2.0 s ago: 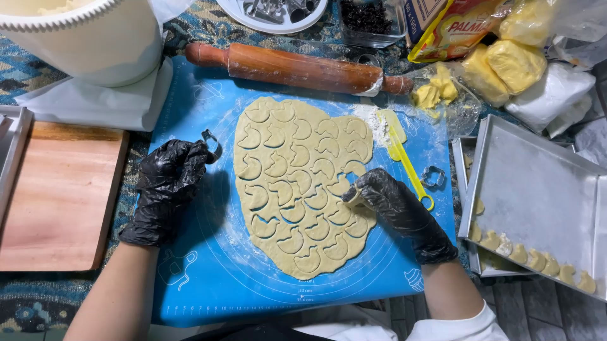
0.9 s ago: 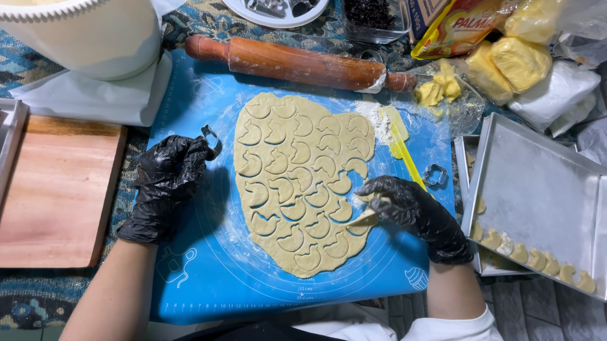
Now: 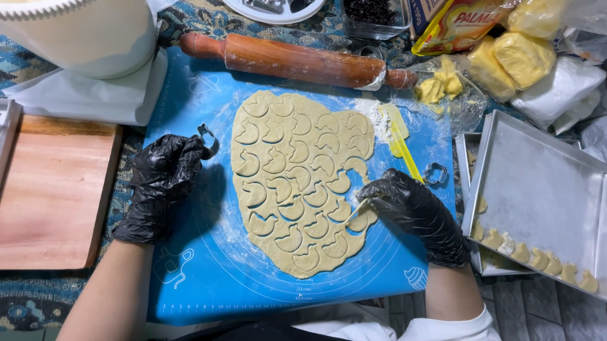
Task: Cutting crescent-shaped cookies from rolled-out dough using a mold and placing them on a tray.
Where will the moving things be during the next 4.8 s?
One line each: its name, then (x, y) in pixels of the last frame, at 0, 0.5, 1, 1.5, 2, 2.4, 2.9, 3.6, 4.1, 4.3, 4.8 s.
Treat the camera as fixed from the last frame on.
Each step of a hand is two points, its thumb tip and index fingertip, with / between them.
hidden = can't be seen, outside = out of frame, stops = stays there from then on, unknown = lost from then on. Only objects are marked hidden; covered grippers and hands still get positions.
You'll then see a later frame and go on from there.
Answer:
clump of dough scraps: (362, 209) (368, 205) (381, 202) (388, 199) (409, 186) (413, 183) (362, 174) (355, 192) (356, 168) (357, 167) (351, 182)
left hand: (199, 145)/(202, 143) (200, 149)/(201, 143) (201, 144)/(202, 144) (202, 149)/(201, 145) (197, 147)/(200, 148) (206, 152)/(204, 142) (358, 210)/(340, 163) (349, 205)/(358, 179) (346, 182)/(339, 167) (345, 170)/(338, 161) (332, 156)/(332, 147)
right hand: (372, 202)/(369, 190) (387, 196)/(378, 184) (395, 191)/(395, 184) (403, 187)/(399, 182) (419, 169)/(420, 159) (436, 180)/(416, 170) (394, 165)/(377, 154) (388, 168)/(373, 157) (389, 156)/(374, 143) (390, 152)/(371, 143) (365, 168)/(352, 162)

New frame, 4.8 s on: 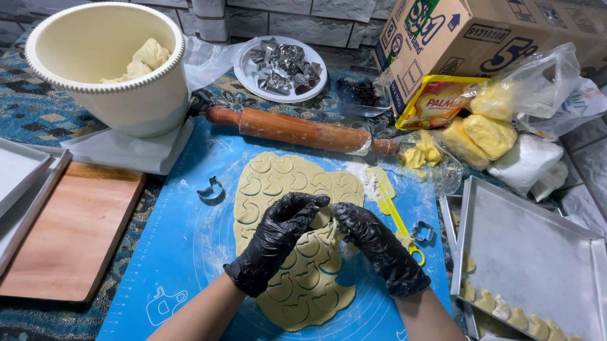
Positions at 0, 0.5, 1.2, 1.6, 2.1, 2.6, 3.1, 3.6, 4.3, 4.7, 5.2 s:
clump of dough scraps: (340, 230) (338, 215) (417, 182) (404, 236) (406, 240) stops
crescent dough cookie: (321, 218) (315, 218) (308, 218) (306, 230) (310, 234) (353, 250) (384, 280) (378, 273) stops
small dough scrap: hidden hidden hidden hidden hidden hidden hidden hidden hidden (347, 300) (366, 288)
left hand: (320, 202)/(321, 195) (330, 223)/(327, 211) (313, 206)/(312, 202) (320, 220)/(324, 212) (318, 220)/(326, 210) (351, 258)/(363, 246) (396, 277)/(398, 271) (313, 262)/(318, 248) (288, 327)/(311, 316) (284, 327)/(289, 314) (277, 331)/(283, 317)
right hand: (350, 216)/(340, 211) (338, 207)/(339, 210) (431, 178)/(422, 181) (399, 219)/(397, 220) (361, 237)/(360, 226) (372, 201)/(382, 195) (394, 190)/(401, 190) (376, 212)/(383, 211) (358, 286)/(352, 275) (356, 308)/(359, 284) (367, 301)/(371, 278)

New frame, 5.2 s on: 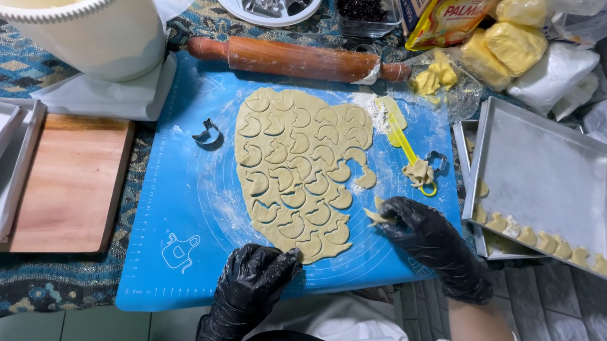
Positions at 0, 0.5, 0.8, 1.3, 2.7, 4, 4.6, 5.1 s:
long strip of dough trimmings: hidden (312, 255) (313, 260) (322, 259) (255, 241) (244, 234) stops
left hand: (291, 262)/(296, 249) (291, 258)/(290, 249) (295, 261)/(294, 247) (305, 267)/(313, 257) (236, 258)/(238, 244) (213, 235)/(217, 227) (223, 235)/(216, 219) (225, 233)/(227, 225)
right hand: (378, 229)/(382, 207) (333, 257)/(331, 239) (333, 263)/(330, 250) (339, 269)/(324, 257) (396, 196)/(358, 196) (386, 209)/(374, 192) (356, 215)/(359, 187) (355, 213)/(358, 200)

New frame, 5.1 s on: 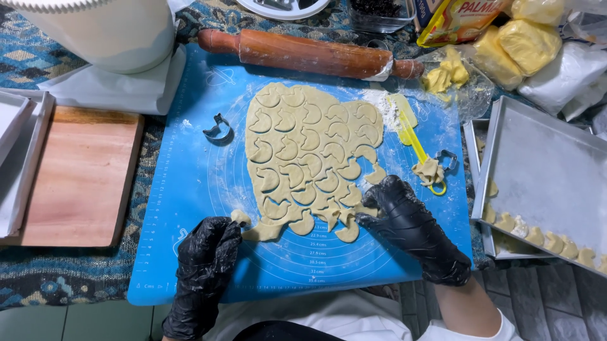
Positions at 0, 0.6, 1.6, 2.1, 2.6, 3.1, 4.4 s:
long strip of dough trimmings: (250, 228) (251, 228) (270, 238) (253, 240) (250, 205) (236, 180) (248, 144)
crescent dough cookie: (376, 176) (376, 176) (398, 167) stops
left hand: (233, 230)/(234, 222) (234, 233)/(233, 222) (277, 250)/(279, 241) (270, 239)/(264, 217) (238, 207)/(246, 209) (234, 174)/(233, 154) (244, 147)/(235, 144)
right hand: (363, 212)/(366, 199) (395, 216)/(386, 196) (358, 197)/(361, 179) (336, 214)/(338, 194) (357, 210)/(356, 193) (376, 185)/(381, 171) (385, 193)/(380, 170)

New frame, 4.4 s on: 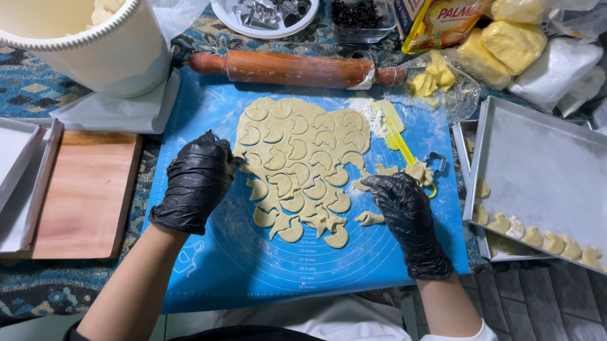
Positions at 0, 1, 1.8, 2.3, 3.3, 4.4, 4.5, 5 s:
long strip of dough trimmings: (239, 157) (231, 136) (218, 119) (229, 83) (207, 55) (255, 64) (257, 61) (270, 89)
left hand: (235, 160)/(226, 159) (233, 132)/(226, 135) (228, 117)/(222, 116) (228, 77)/(228, 70) (184, 22)/(181, 13) (251, 17)/(247, 5) (243, 10)/(243, 1) (268, 76)/(268, 54)
right hand: (376, 198)/(369, 176) (369, 193)/(371, 174) (361, 194)/(367, 172) (357, 200)/(367, 174) (377, 187)/(366, 177) (261, 50)/(261, 38) (265, 81)/(268, 76) (275, 83)/(272, 71)

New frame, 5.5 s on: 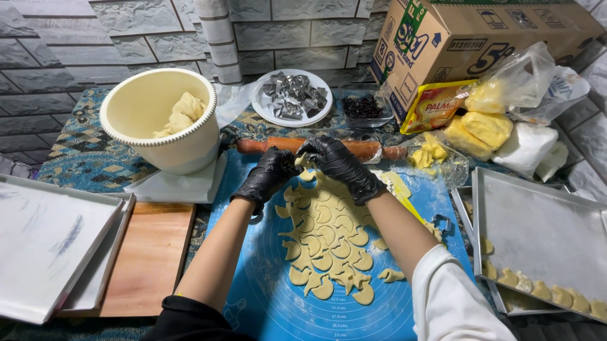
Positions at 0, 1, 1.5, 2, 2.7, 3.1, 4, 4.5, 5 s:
clump of dough scraps: (433, 231) (433, 231) (433, 231) (433, 231) (429, 231) (445, 223) (396, 279) (390, 289) (321, 207)
small dough scrap: (392, 276) (392, 276) (392, 276) (392, 276) (392, 276) (392, 276) (391, 288) hidden hidden
long strip of dough trimmings: (303, 162) (341, 157) (301, 153) (332, 174) hidden hidden hidden hidden hidden
left hand: (299, 168)/(297, 161) (288, 145)/(295, 144) (301, 126)/(316, 122) (338, 175)/(331, 156) (319, 190)/(318, 190) (311, 194)/(312, 197) (315, 200)/(314, 207) (317, 205)/(316, 210) (318, 185)/(335, 183)
right hand: (302, 154)/(297, 150) (332, 151)/(332, 144) (300, 145)/(303, 137) (333, 163)/(323, 165) (418, 243)/(419, 214) (435, 227)/(439, 212) (392, 295)/(388, 270) (388, 286)/(381, 269) (335, 230)/(327, 189)

